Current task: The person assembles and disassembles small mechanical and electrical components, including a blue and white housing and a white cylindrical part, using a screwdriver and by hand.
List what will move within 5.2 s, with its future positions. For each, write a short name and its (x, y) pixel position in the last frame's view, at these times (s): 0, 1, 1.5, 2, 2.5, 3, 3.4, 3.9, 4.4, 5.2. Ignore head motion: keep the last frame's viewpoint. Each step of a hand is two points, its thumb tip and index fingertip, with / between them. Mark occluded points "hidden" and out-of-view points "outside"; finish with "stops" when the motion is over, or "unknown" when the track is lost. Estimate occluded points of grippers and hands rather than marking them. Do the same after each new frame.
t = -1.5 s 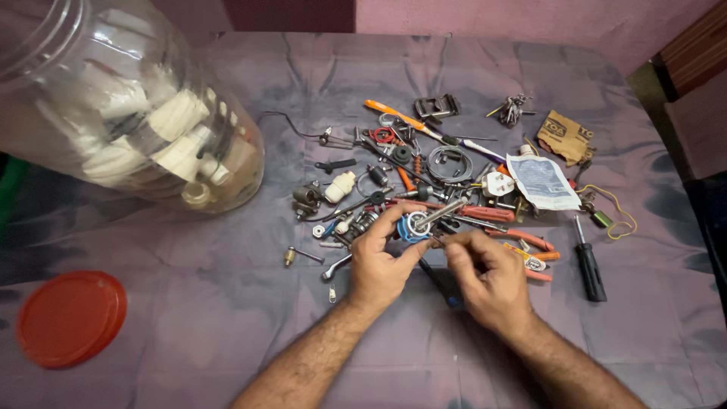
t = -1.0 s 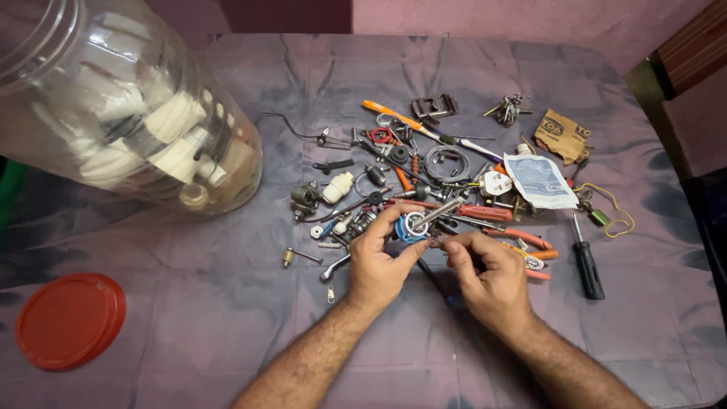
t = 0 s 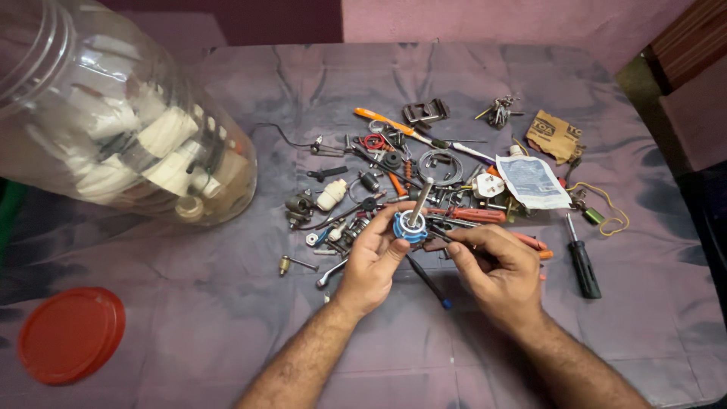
blue and white housing: (410, 226) (414, 229) (412, 226) (411, 227) (409, 236) (407, 241) (407, 239) (409, 239) (409, 238) (415, 227)
long metal rod: (420, 202) (436, 208) (429, 204) (427, 205) (419, 218) (414, 226) (416, 224) (418, 223) (418, 219) (400, 197)
small dark screwdriver: (450, 240) (447, 244) (452, 244) (451, 247) (455, 239) (450, 253) (451, 254) (449, 250) (454, 248) (442, 270)
left hand: (408, 240)/(415, 207) (417, 244)/(420, 213) (413, 243)/(419, 212) (408, 240)/(415, 210) (389, 235)/(418, 213) (385, 234)/(415, 217) (387, 233)/(415, 217) (389, 232)/(416, 216) (387, 230)/(414, 214) (398, 232)/(411, 206)
right hand: (454, 247)/(455, 233) (450, 250)/(446, 240) (445, 251)/(448, 238) (441, 249)/(447, 236) (461, 244)/(461, 233) (451, 257)/(449, 243) (447, 257)/(449, 245) (448, 249)/(441, 241) (443, 255)/(451, 235) (422, 267)/(430, 254)

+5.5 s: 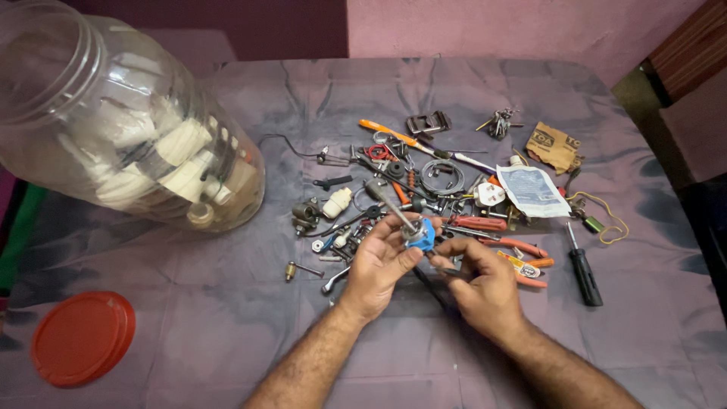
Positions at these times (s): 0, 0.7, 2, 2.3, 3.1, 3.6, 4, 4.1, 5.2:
blue and white housing: (421, 235) (457, 239) (407, 226) (400, 226) (358, 210) (376, 215) (340, 196) (332, 197) (269, 211)
long metal rod: (396, 211) (433, 240) (417, 247) (419, 248) (456, 213) (455, 212) (449, 215) (448, 219) (436, 224)
small dark screwdriver: (451, 272) (515, 254) (449, 276) (462, 276) (504, 239) (493, 231) (486, 232) (486, 235) hidden
left hand: (422, 251)/(421, 219) (421, 256)/(422, 221) (405, 232)/(408, 216) (396, 230)/(402, 212) (336, 207)/(356, 202) (352, 211)/(371, 195) (316, 195)/(335, 193) (309, 192)/(325, 192) (238, 212)/(263, 200)
right hand: (438, 266)/(441, 256) (502, 239)/(503, 231) (432, 281)/(428, 261) (437, 271)/(434, 263) (485, 226)/(486, 213) (479, 227)/(477, 212) (477, 236)/(475, 215) (476, 234)/(475, 215) outside

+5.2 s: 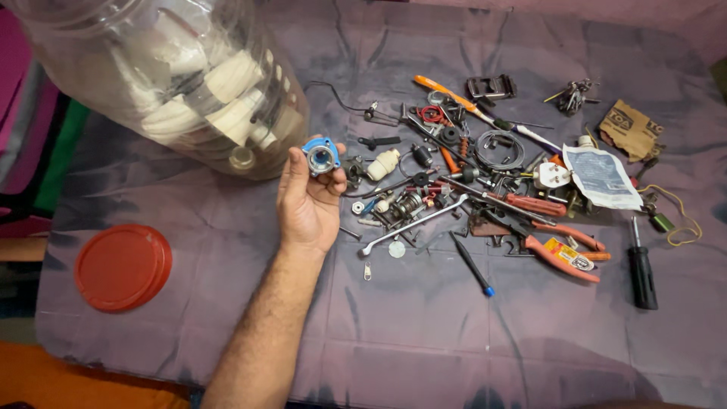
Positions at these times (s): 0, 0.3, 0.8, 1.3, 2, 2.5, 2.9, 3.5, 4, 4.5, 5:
blue and white housing: (320, 156) (326, 153) (343, 164) (358, 168) (374, 171) (370, 171) (377, 172) (383, 171) (388, 174) (398, 186) (411, 195)
small dark screwdriver: hidden hidden hidden hidden hidden hidden hidden (561, 149) (565, 130) (572, 135) (550, 153)
white round plug: (553, 174) (553, 174) (553, 174) (553, 174) hidden hidden hidden (539, 178) (510, 166) (514, 174) (507, 183)
metal shaft with notched head: hidden hidden hidden hidden hidden hidden hidden (547, 140) (534, 137) (526, 147) (510, 152)
bent white wire: hidden hidden hidden hidden hidden hidden hidden hidden (574, 174) (545, 196) (509, 223)
left hand: (290, 153)/(315, 144) (295, 150)/(322, 144) (313, 155)/(338, 155) (331, 159)/(356, 155) (351, 164)/(368, 157) (345, 163)/(372, 150) (355, 163)/(378, 150) (363, 167)/(384, 150) (368, 173)/(387, 148) (377, 183)/(400, 164) (393, 195)/(412, 173)
right hand: (413, 381)/(405, 377) (408, 385)/(398, 381) (428, 364)/(416, 356) (448, 338)/(430, 327) (511, 195)/(518, 177) (533, 192)/(524, 171) (525, 185)/(522, 167) (553, 150)/(548, 127) (540, 136)/(538, 131) (533, 145)/(537, 129) (520, 146)/(523, 133)

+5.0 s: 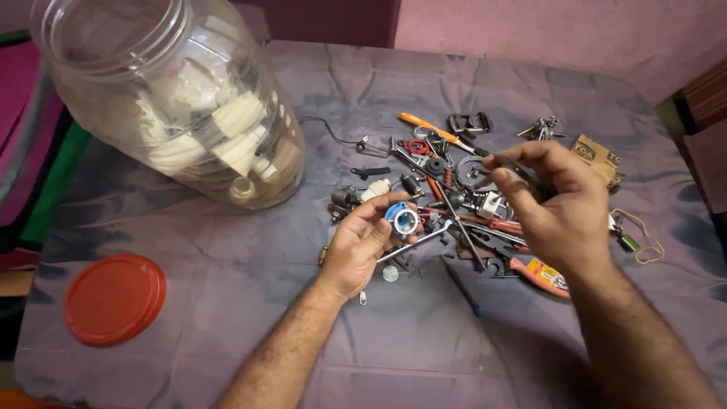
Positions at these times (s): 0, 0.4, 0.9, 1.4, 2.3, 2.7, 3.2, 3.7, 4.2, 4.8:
blue and white housing: (403, 219) (408, 224) (409, 231) (422, 234) stops
small dark screwdriver: (526, 176) (472, 210) (451, 242) (460, 254) (467, 246) (466, 249) (469, 248) (472, 245) (465, 249) (468, 250)
metal shaft with notched head: (491, 176) (429, 217) (418, 231) (424, 235) (426, 234) (428, 236) (428, 236) (429, 231) stops
bent white wire: (496, 243) (469, 266) (447, 275) stops
left hand: (387, 219)/(404, 199) (391, 222)/(412, 204) (398, 229)/(417, 212) (404, 234)/(426, 216) (403, 234)/(428, 215) (404, 235)/(430, 218) (406, 237)/(429, 218) (410, 236)/(425, 213) (420, 246)/(414, 216) (428, 253)/(412, 218)
right hand: (499, 171)/(501, 159) (460, 215)/(461, 203) (426, 250)/(426, 227) (443, 264)/(451, 230) (478, 249)/(472, 241) (472, 250)/(466, 242) (464, 254)/(466, 239) (471, 251)/(475, 236) (467, 254)/(468, 243) (464, 254)/(467, 243)

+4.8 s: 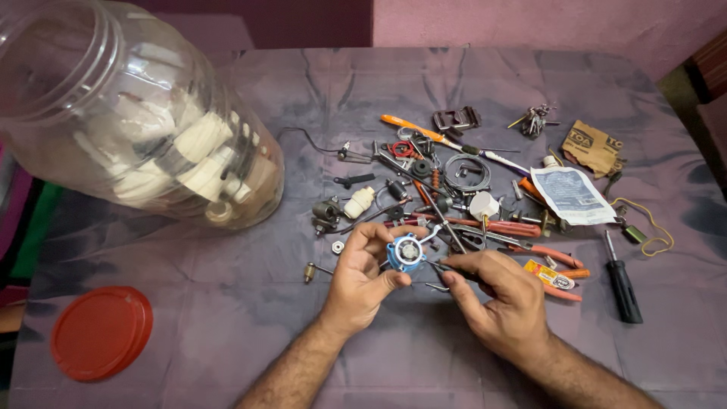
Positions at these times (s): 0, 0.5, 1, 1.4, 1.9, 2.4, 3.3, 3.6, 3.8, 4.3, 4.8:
blue and white housing: (407, 253) (407, 254) (408, 256) (410, 257) (409, 257) (409, 256) (423, 274) (418, 269) (426, 277) (430, 276) (416, 265)
small dark screwdriver: (453, 270) (454, 267) (453, 266) (452, 266) (452, 266) (452, 265) (457, 274) (451, 268) (459, 291) (460, 286) (457, 283)
metal shaft with notched head: (409, 250) (408, 252) (410, 255) (412, 256) (411, 255) (412, 255) (427, 275) (420, 270) (428, 278) (431, 275) (417, 265)
left hand: (409, 278)/(391, 240) (417, 279)/(406, 236) (413, 273)/(409, 234) (417, 276)/(410, 235) (414, 275)/(411, 234) (419, 280)/(407, 232) (437, 302)/(430, 247) (435, 297)/(423, 242) (440, 310)/(430, 249) (437, 311)/(435, 251) (427, 286)/(414, 240)
right hand: (449, 275)/(452, 262) (449, 274)/(456, 260) (449, 274)/(453, 257) (450, 273)/(454, 255) (450, 274)/(455, 258) (450, 273)/(457, 255) (446, 279)/(432, 261) (441, 280)/(439, 254) (434, 294)/(437, 262) (440, 291)/(430, 270) (439, 291)/(442, 260)

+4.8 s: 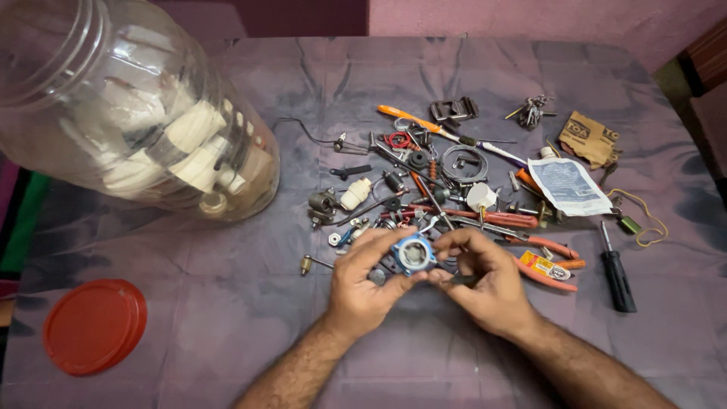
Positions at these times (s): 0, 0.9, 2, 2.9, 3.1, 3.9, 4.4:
blue and white housing: (413, 254) (405, 248) (403, 247) (409, 258) (407, 256) (396, 251) (395, 252)
small dark screwdriver: (454, 273) (450, 257) (454, 257) (455, 256) (451, 259) (449, 269) (448, 267)
metal shaft with notched head: (415, 254) (406, 249) (404, 247) (412, 259) (410, 256) (397, 251) (396, 252)
left hand: (425, 276)/(412, 230) (416, 268)/(402, 223) (415, 267)/(399, 222) (429, 280)/(396, 234) (429, 276)/(399, 234) (423, 269)/(386, 236) (420, 266)/(387, 235)
right hand: (436, 281)/(439, 250) (460, 256)/(453, 253) (453, 260)/(452, 249) (446, 271)/(443, 248) (444, 274)/(442, 251) (440, 273)/(443, 260) (436, 275)/(440, 257)

